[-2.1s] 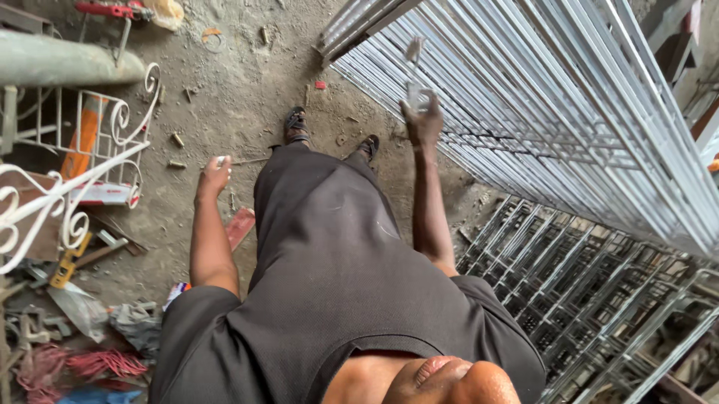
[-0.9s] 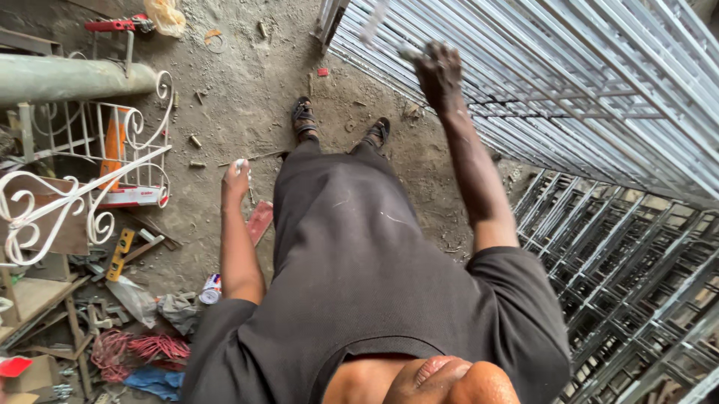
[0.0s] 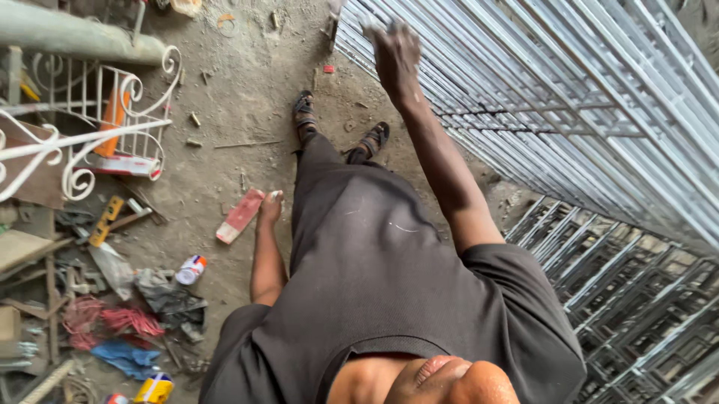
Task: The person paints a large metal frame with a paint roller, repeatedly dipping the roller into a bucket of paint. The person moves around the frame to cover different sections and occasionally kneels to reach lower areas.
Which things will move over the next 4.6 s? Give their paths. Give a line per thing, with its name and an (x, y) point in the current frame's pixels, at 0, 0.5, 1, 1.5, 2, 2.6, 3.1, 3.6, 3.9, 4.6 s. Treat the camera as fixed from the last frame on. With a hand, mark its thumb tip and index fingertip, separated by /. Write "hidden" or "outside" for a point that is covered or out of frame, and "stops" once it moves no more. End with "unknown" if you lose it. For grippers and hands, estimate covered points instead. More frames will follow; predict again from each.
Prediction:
small paint roller: (354, 25) (441, 137) (387, 63) (433, 97) (478, 155) (521, 170) (566, 225) (596, 247) (585, 232) (517, 156)
left hand: (287, 180)/(283, 183) (282, 150)/(281, 155) (244, 76)/(241, 82) (221, 138)/(216, 145) (255, 45)/(250, 49) (314, 141)/(304, 141) (345, 129)/(331, 129) (420, 113)/(405, 110) (433, 168)/(421, 163) (399, 224)/(386, 219)
right hand: (374, 30)/(365, 22) (442, 155)/(448, 151) (394, 77)/(397, 84) (426, 104)/(440, 105) (477, 152)/(489, 157) (517, 176)/(529, 175) (570, 216)/(577, 228) (607, 237)/(602, 254) (578, 238)/(580, 246) (516, 169)/(519, 163)

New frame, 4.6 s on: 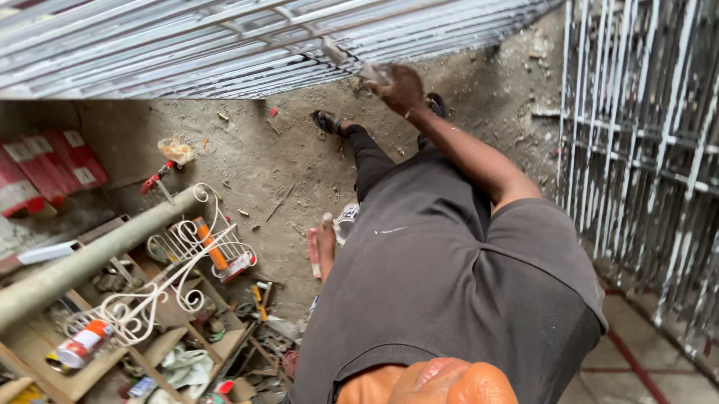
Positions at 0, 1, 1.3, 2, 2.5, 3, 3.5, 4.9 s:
small paint roller: (355, 65) (353, 52) (381, 60) (368, 52) (354, 28) (358, 33) (369, 27) (363, 49)
left hand: (331, 205)/(328, 206) (327, 180)/(328, 180) (345, 200)/(345, 204) (340, 188)/(340, 190) (340, 197)/(341, 199) (335, 193)/(336, 195) (344, 196)/(345, 199) (347, 190)/(345, 193)
right hand: (363, 77)/(371, 64) (377, 62)/(383, 47) (400, 65)/(397, 76) (369, 81)/(379, 60) (367, 58)/(368, 25) (385, 46)/(374, 22) (405, 28)/(394, 10) (366, 78)/(369, 56)

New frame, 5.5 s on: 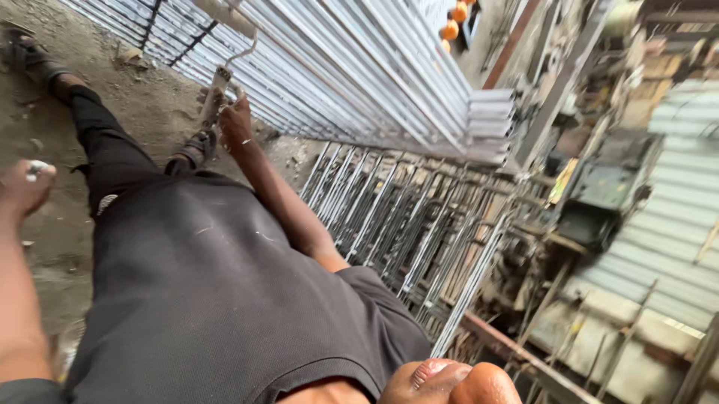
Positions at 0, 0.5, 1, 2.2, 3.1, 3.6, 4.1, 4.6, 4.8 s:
small paint roller: (230, 62) (215, 56) (201, 54) (214, 57) (232, 81) (203, 54) (258, 94) (242, 60) (281, 90)
left hand: (71, 151)/(51, 156) (67, 151)/(66, 151) (73, 153)/(56, 156) (58, 163)/(44, 161) (21, 83)/outside (60, 85)/(29, 80) (6, 161)/outside (71, 138)/(55, 129) (50, 149)/(36, 140)
right hand: (211, 69)/(220, 59) (208, 76)/(211, 71) (186, 67)/(189, 66) (201, 77)/(203, 71) (229, 105)/(223, 100) (179, 64)/(188, 66) (262, 115)/(255, 116) (254, 81)/(246, 89) (305, 103)/(287, 113)

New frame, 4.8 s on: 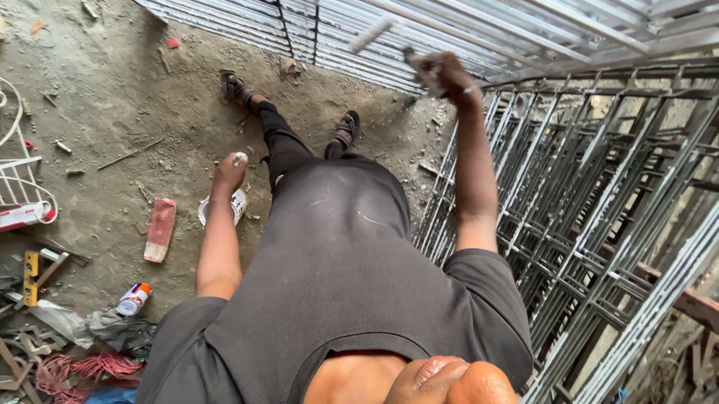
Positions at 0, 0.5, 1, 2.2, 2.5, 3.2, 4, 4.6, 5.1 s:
small paint roller: (399, 47) (470, 85) (348, 49) (507, 105) (472, 86) (374, 28) (361, 21) (358, 21) (499, 72)
left hand: (249, 151)/(243, 147) (252, 155)/(247, 153) (249, 145)/(244, 142) (254, 157)/(247, 155) (253, 159)/(247, 155) (252, 162)/(244, 159) (242, 150)/(235, 146) (236, 149)/(230, 148) (246, 179)/(240, 176)
right hand: (426, 53)/(409, 70) (476, 103)/(483, 103) (381, 57)/(377, 52) (538, 116)/(536, 122) (498, 99)/(496, 103) (403, 42)/(399, 32) (405, 40)/(400, 35) (398, 38)/(389, 32) (529, 101)/(527, 96)

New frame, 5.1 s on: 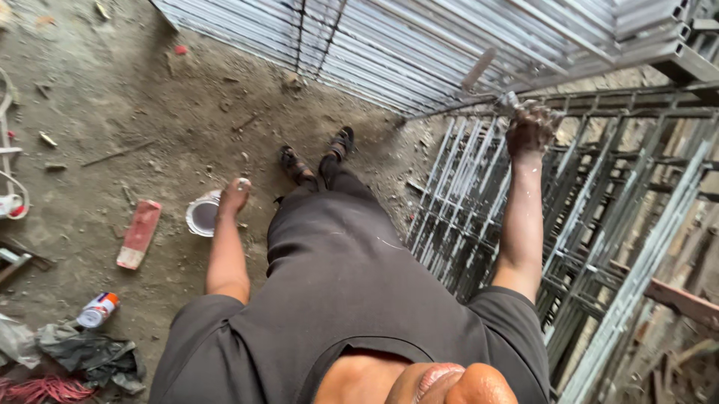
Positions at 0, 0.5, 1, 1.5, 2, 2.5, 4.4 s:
small paint roller: (492, 92) (491, 83) (409, 35) (346, 62) (264, 164) (233, 194) (180, 205)
left hand: (254, 175)/(246, 174) (260, 196)/(254, 196) (323, 264)/(322, 265) (335, 278)/(329, 283) (267, 304)/(267, 309) (244, 333)/(242, 339) outside
right hand: (517, 118)/(515, 113) (498, 112)/(501, 106) (439, 42)/(434, 37) (359, 74)/(368, 59) (262, 172)/(257, 150) (238, 206)/(228, 187) (190, 214)/(200, 209)

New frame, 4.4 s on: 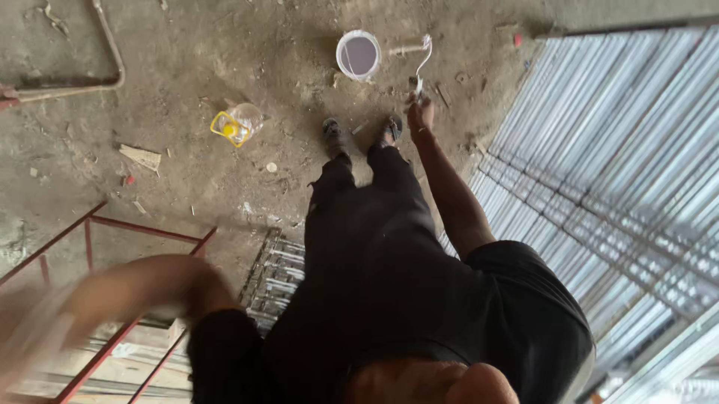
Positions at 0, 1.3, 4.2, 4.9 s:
small paint roller: (420, 70) (372, 56) (433, 92) (447, 119)
left hand: (78, 153)/(55, 150) (361, 37)/(344, 7) (416, 53)/(408, 57) (393, 56)/(395, 43)
right hand: (411, 81)/(411, 88) (367, 66)/(364, 59) (438, 111)/(438, 111) (447, 135)/(442, 128)

